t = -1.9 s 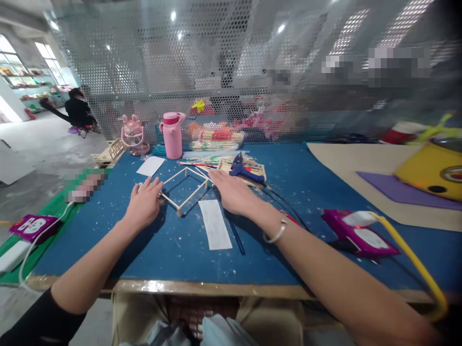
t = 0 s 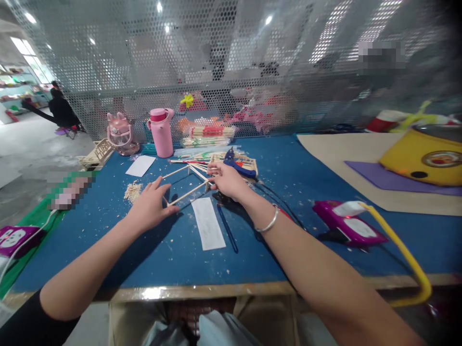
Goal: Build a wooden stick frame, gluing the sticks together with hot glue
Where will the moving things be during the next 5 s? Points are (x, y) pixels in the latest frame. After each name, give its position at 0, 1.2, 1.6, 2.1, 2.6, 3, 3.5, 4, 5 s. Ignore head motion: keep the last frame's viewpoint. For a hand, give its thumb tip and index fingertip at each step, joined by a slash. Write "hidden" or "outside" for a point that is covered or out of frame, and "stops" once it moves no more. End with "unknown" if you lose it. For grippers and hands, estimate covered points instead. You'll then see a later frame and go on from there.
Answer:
rectangular wooden stick frame: (183, 185) (175, 183) (175, 183) (175, 181) (177, 180) (175, 180) (177, 180) (180, 197) (180, 197)
left hand: (177, 206)/(172, 185) (145, 165)/(144, 154) (161, 201)/(159, 179) (151, 185)/(152, 177) (156, 187)/(153, 184) (156, 171)/(156, 162) (164, 177)/(163, 169) (143, 177)/(143, 183) (150, 175)/(153, 178)
right hand: (213, 182)/(205, 167) (210, 173)/(206, 170) (205, 210)/(199, 208) (215, 196)/(199, 191) (215, 196)/(197, 186) (194, 174)/(196, 157) (186, 178)/(191, 167) (220, 162)/(216, 153) (193, 173)/(207, 186)

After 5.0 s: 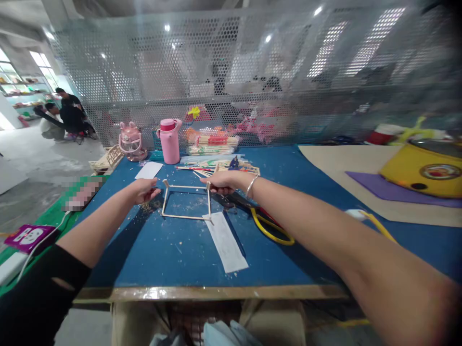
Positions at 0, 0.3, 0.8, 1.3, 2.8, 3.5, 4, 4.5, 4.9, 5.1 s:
rectangular wooden stick frame: (187, 201) (187, 201) (187, 202) (180, 198) (178, 203) (173, 198) stops
white rectangular sanding block: (226, 241) (226, 241) (226, 241) (226, 241) (206, 200) (196, 208) (196, 213) (199, 209) (200, 206) (201, 206)
left hand: (158, 180)/(161, 184) (155, 180)/(157, 179) (188, 213)/(187, 218) (176, 211)/(180, 212) (186, 228)/(190, 224) (195, 215)/(196, 214) (193, 213)/(197, 215) stops
right hand: (200, 180)/(213, 193) (218, 174)/(217, 177) (223, 184)/(225, 188) (216, 197)/(221, 205) (213, 206)/(202, 205) (209, 209)/(193, 203) (201, 214)/(194, 208) (195, 216)/(196, 205) (195, 215)/(199, 208) (195, 214)/(200, 207)

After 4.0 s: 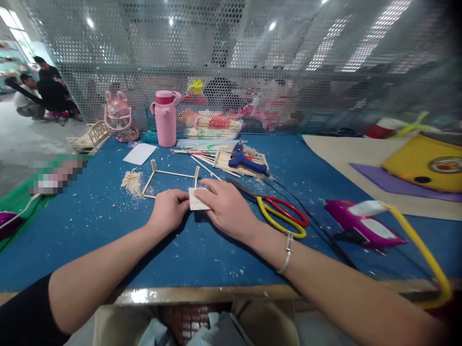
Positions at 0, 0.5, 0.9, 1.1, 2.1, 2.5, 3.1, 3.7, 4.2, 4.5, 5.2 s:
white rectangular sanding block: (200, 199) (203, 194) (204, 191) (204, 190) (200, 195) (198, 198) (202, 190) (232, 173) (206, 187) (206, 185) (222, 175)
left hand: (193, 200)/(197, 203) (193, 199)/(197, 200) (191, 199)/(196, 199) (192, 199)/(197, 199) (193, 201)/(196, 204) (192, 200)/(193, 205) (192, 199)/(192, 205) (192, 202)/(199, 195) (195, 202)/(196, 201) (194, 201)/(195, 207) (173, 181)/(175, 162)
right hand: (202, 202)/(194, 194) (195, 204)/(196, 191) (195, 202)/(199, 195) (195, 202)/(201, 194) (195, 208)/(198, 199) (196, 205)/(194, 194) (193, 206)/(191, 189) (222, 182)/(223, 164) (201, 204)/(201, 187) (197, 201)/(199, 189) (216, 179)/(216, 170)

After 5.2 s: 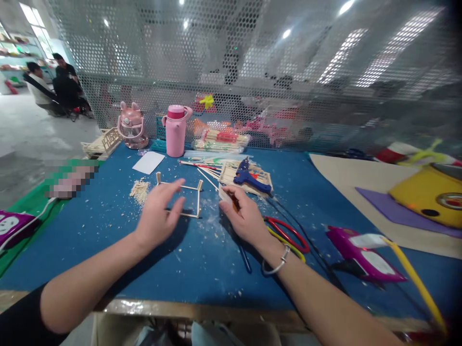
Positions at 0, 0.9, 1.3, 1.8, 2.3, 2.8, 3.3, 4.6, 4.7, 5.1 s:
rectangular wooden stick frame: (178, 199) (199, 194) (198, 194) (195, 201) (197, 199) (196, 198) (196, 196) (198, 201) stops
white rectangular sanding block: (227, 196) (234, 194) (232, 195) (226, 198) (215, 211) (203, 219) (204, 215) (216, 208) (216, 210) (210, 218)
left hand: (180, 198)/(183, 180) (182, 205)/(174, 200) (173, 213)/(179, 208) (188, 220)/(190, 224) (200, 224)/(202, 226) (197, 223)/(199, 229) (197, 223)/(200, 229) (195, 215)/(195, 213) (175, 189)/(176, 187) (170, 186)/(168, 183)
right hand: (220, 199)/(221, 189) (226, 197)/(226, 189) (226, 198)/(225, 188) (220, 204)/(220, 192) (207, 223)/(207, 206) (200, 231)/(198, 214) (199, 230)/(197, 211) (209, 221)/(208, 202) (211, 223)/(210, 203) (205, 236)/(204, 211)

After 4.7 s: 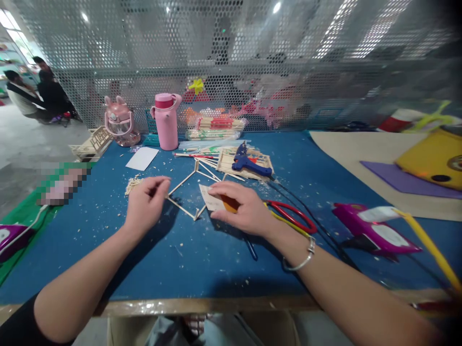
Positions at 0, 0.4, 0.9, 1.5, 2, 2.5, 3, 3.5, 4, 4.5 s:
rectangular wooden stick frame: (193, 193) (193, 193) (196, 191) (160, 206) (188, 196) stops
white rectangular sanding block: (215, 200) (208, 209) (229, 182) (219, 194) (208, 209) (200, 209) (210, 208) (202, 210) (205, 207) (208, 204)
left hand: (170, 183)/(171, 181) (166, 181)/(164, 178) (176, 197)/(174, 187) (194, 208)/(194, 206) (202, 216)/(209, 217) (198, 217)/(207, 217) (202, 216)/(208, 217) (201, 215)/(207, 216) (203, 216)/(207, 218) (203, 216)/(205, 219)
right hand: (210, 214)/(208, 193) (205, 228)/(202, 202) (224, 188)/(222, 178) (214, 209)/(213, 188) (205, 226)/(199, 210) (203, 226)/(195, 208) (205, 226)/(198, 208) (204, 227)/(197, 210) (205, 225)/(198, 208) (208, 220)/(202, 204)

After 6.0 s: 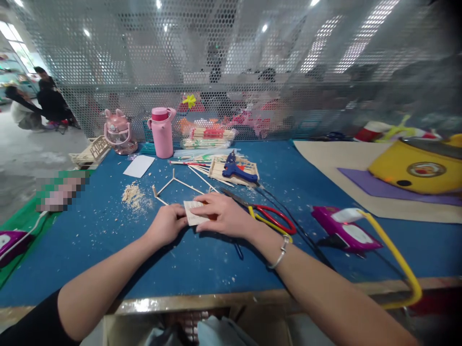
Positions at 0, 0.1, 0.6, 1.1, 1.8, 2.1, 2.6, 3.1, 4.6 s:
white rectangular sanding block: (196, 212) (189, 214) (210, 211) (210, 203) (202, 214) (200, 213) (219, 186) (214, 194) (196, 208)
left hand: (194, 218)/(198, 221) (195, 218)/(200, 219) (195, 220)/(195, 223) (197, 211)/(192, 218) (195, 218)/(201, 221) (195, 218)/(202, 222) (195, 213)/(196, 213) (147, 184)/(141, 171) (184, 218)/(184, 219)
right hand: (195, 231)/(188, 213) (194, 231)/(186, 213) (210, 225)/(202, 209) (209, 218)/(202, 200) (198, 229)/(191, 213) (198, 227)/(191, 213) (218, 202)/(216, 188) (211, 210)/(209, 192) (196, 223)/(192, 205)

